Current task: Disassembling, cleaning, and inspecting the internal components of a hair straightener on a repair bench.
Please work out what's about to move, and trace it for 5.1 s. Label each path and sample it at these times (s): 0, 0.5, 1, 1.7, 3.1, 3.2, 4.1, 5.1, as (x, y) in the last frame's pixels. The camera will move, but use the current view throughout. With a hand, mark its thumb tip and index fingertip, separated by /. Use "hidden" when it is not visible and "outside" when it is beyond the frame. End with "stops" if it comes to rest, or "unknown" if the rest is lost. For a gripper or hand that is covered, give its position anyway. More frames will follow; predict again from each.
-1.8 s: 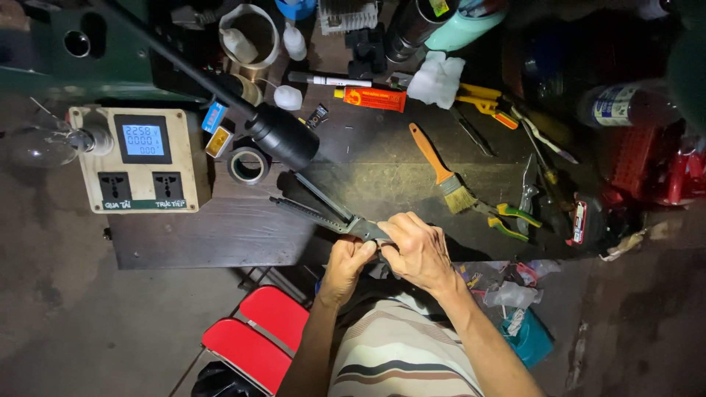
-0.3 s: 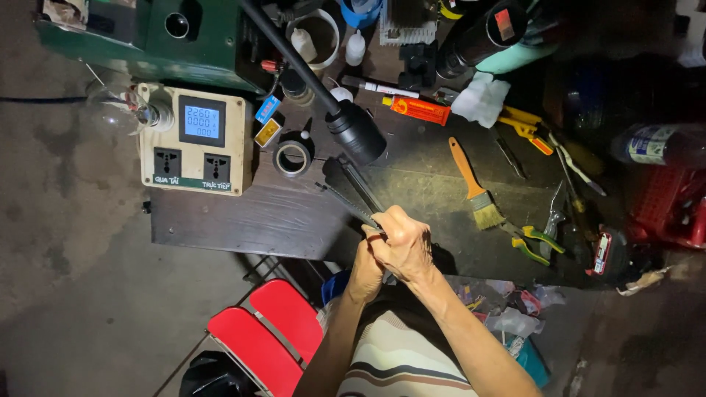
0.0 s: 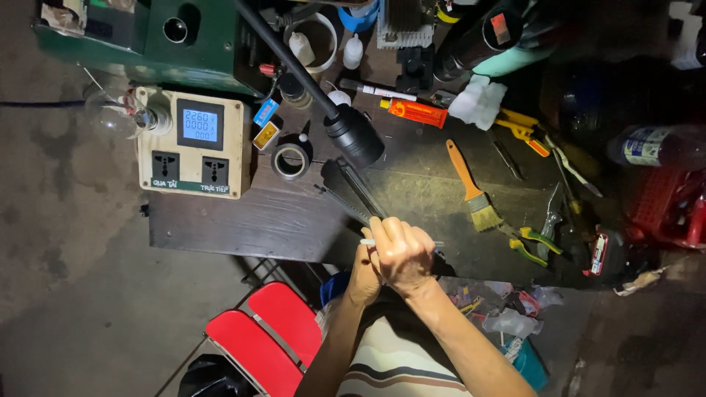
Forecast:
black hair straightener body: (370, 215) (363, 198) (384, 191) (379, 185) (407, 215) (409, 217) (422, 220) (415, 224)
black straightener housing cover: (364, 196) (365, 181) (395, 178) (396, 177) (475, 222) (482, 226) (527, 175) (527, 215)
slim metal tweezers: (386, 243) (356, 218) (381, 211) (381, 205) (446, 197) (453, 195) (500, 183) (470, 266)
left hand: (396, 249)/(393, 237) (400, 244)/(395, 234) (368, 217)/(364, 206) (356, 170)/(360, 153) (358, 176)/(361, 166) (358, 177)/(360, 166) (439, 251)/(415, 247) (447, 250)/(442, 249)
right hand: (377, 235)/(374, 223) (356, 213)/(361, 209) (380, 208)/(386, 205) (377, 204)/(381, 192) (437, 208)/(446, 191) (493, 204)/(506, 190) (499, 183)/(502, 171) (458, 272)/(458, 268)

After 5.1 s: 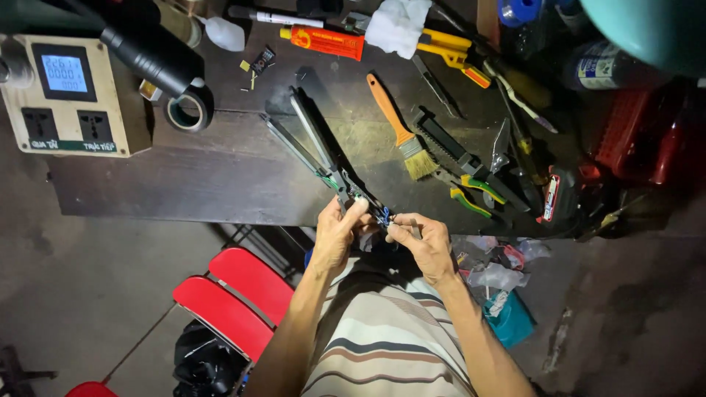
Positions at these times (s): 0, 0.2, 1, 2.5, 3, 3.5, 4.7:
slim metal tweezers: (396, 219) (389, 240) (394, 258) (406, 246) (406, 241) (408, 237) (401, 235)
left hand: (369, 203)/(367, 202) (368, 209)/(362, 205) (359, 209)/(359, 204) (363, 202)/(362, 199) (363, 207)/(361, 202) (372, 219)/(364, 204) (350, 195)/(354, 198)
right hand: (385, 226)/(388, 223) (384, 229)/(386, 223) (387, 235)/(388, 226) (390, 230)/(392, 228) (385, 235)/(389, 236) stops

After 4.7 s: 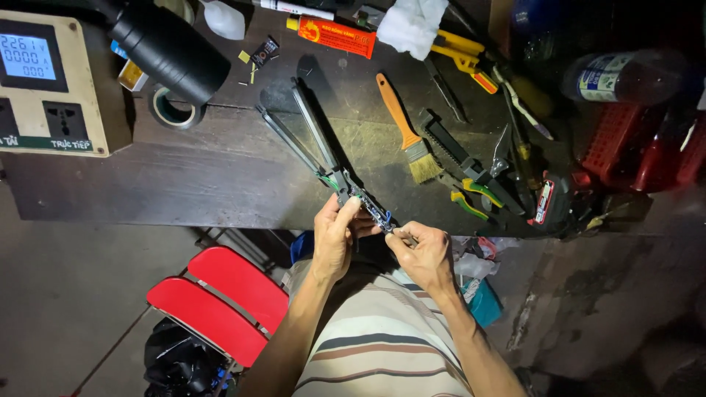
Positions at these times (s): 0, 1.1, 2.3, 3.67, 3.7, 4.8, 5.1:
slim metal tweezers: (406, 238) (404, 234) (409, 207) (404, 207) (404, 207) (405, 225) (403, 225)
left hand: (359, 200)/(362, 202) (384, 232)/(360, 201) (381, 232)/(358, 206) (377, 231)/(356, 209) stops
right hand: (390, 237)/(394, 240) (393, 235)/(392, 232) (386, 209)/(400, 226) (387, 215)/(390, 220) (386, 215)/(390, 221) (378, 223)/(381, 223) (374, 220)/(377, 220)

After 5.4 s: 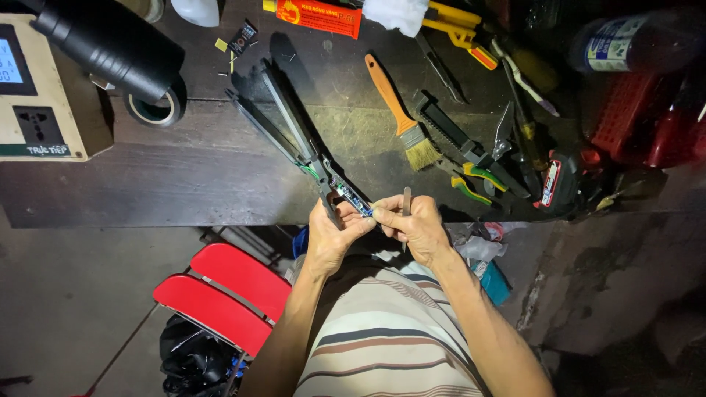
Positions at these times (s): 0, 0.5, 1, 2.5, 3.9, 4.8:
slim metal tweezers: (406, 213) (409, 221) (388, 229) (388, 218) (382, 215) (399, 191)

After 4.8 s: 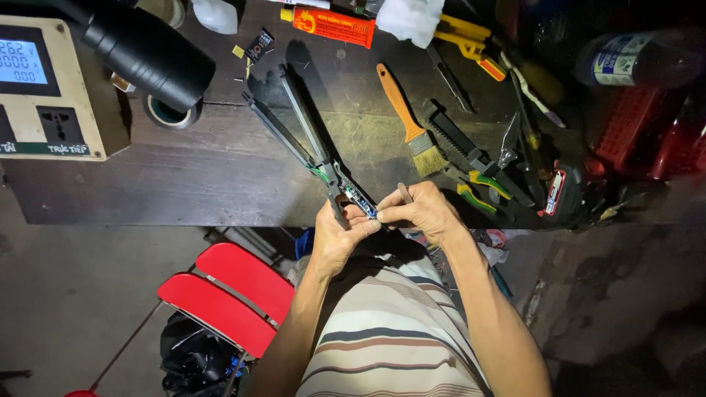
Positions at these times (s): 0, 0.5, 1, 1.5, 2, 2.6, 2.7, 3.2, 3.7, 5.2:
slim metal tweezers: (406, 196) (398, 205) (405, 202) (404, 199) (404, 192) (409, 203) (407, 203) (400, 196) (419, 218) (412, 222)
left hand: (373, 225)/(353, 208) (372, 225)/(352, 207) (375, 225)/(355, 206) (373, 225)/(355, 205) (373, 224)/(354, 205) (373, 224)/(356, 207) (375, 225)/(357, 206) (375, 224)/(356, 207) (373, 225)/(355, 207) (364, 196)/(363, 201)

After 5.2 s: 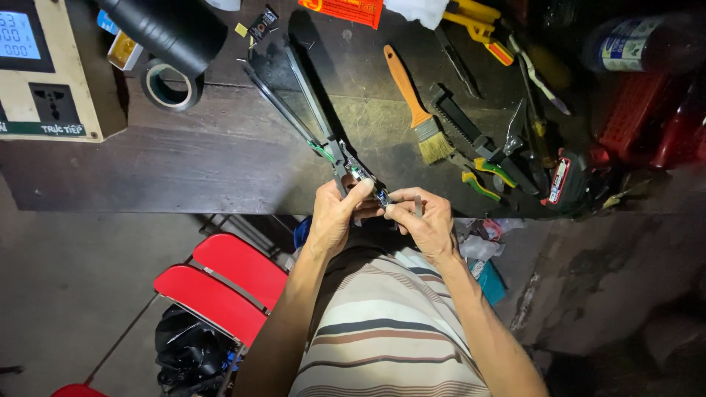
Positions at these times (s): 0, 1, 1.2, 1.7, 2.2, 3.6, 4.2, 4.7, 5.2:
slim metal tweezers: (418, 210) (418, 208) (417, 206) (422, 206) (418, 207) (408, 205) (415, 202) (428, 161) (426, 168)
left hand: (370, 182)/(369, 188) (371, 180)/(368, 187) (371, 181)/(368, 187) (372, 180)/(367, 188) (371, 179)/(369, 187) (335, 163)/(334, 162) (330, 164)/(332, 163) (332, 166)/(333, 164) (333, 157)/(335, 164)
right hand: (389, 210)/(391, 198) (386, 200)/(385, 196) (380, 198)/(381, 197) (385, 202)/(387, 197) (382, 198)/(384, 193) (388, 200)/(385, 209) (392, 198)/(388, 192) (433, 176)/(435, 157) (415, 188)/(417, 176)

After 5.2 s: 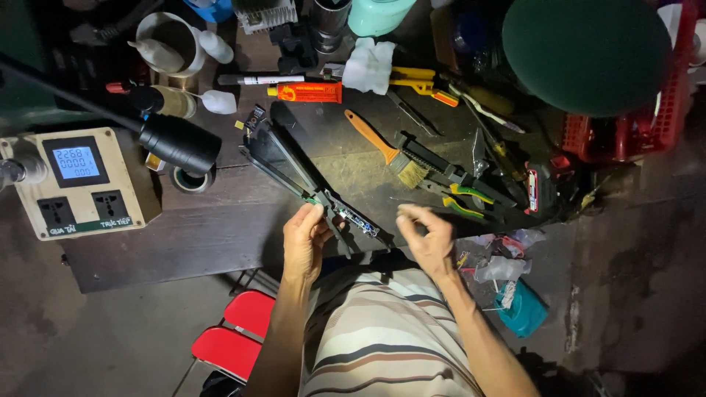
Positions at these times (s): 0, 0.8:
right hand: (400, 220)/(400, 209) (445, 188)/(450, 165)

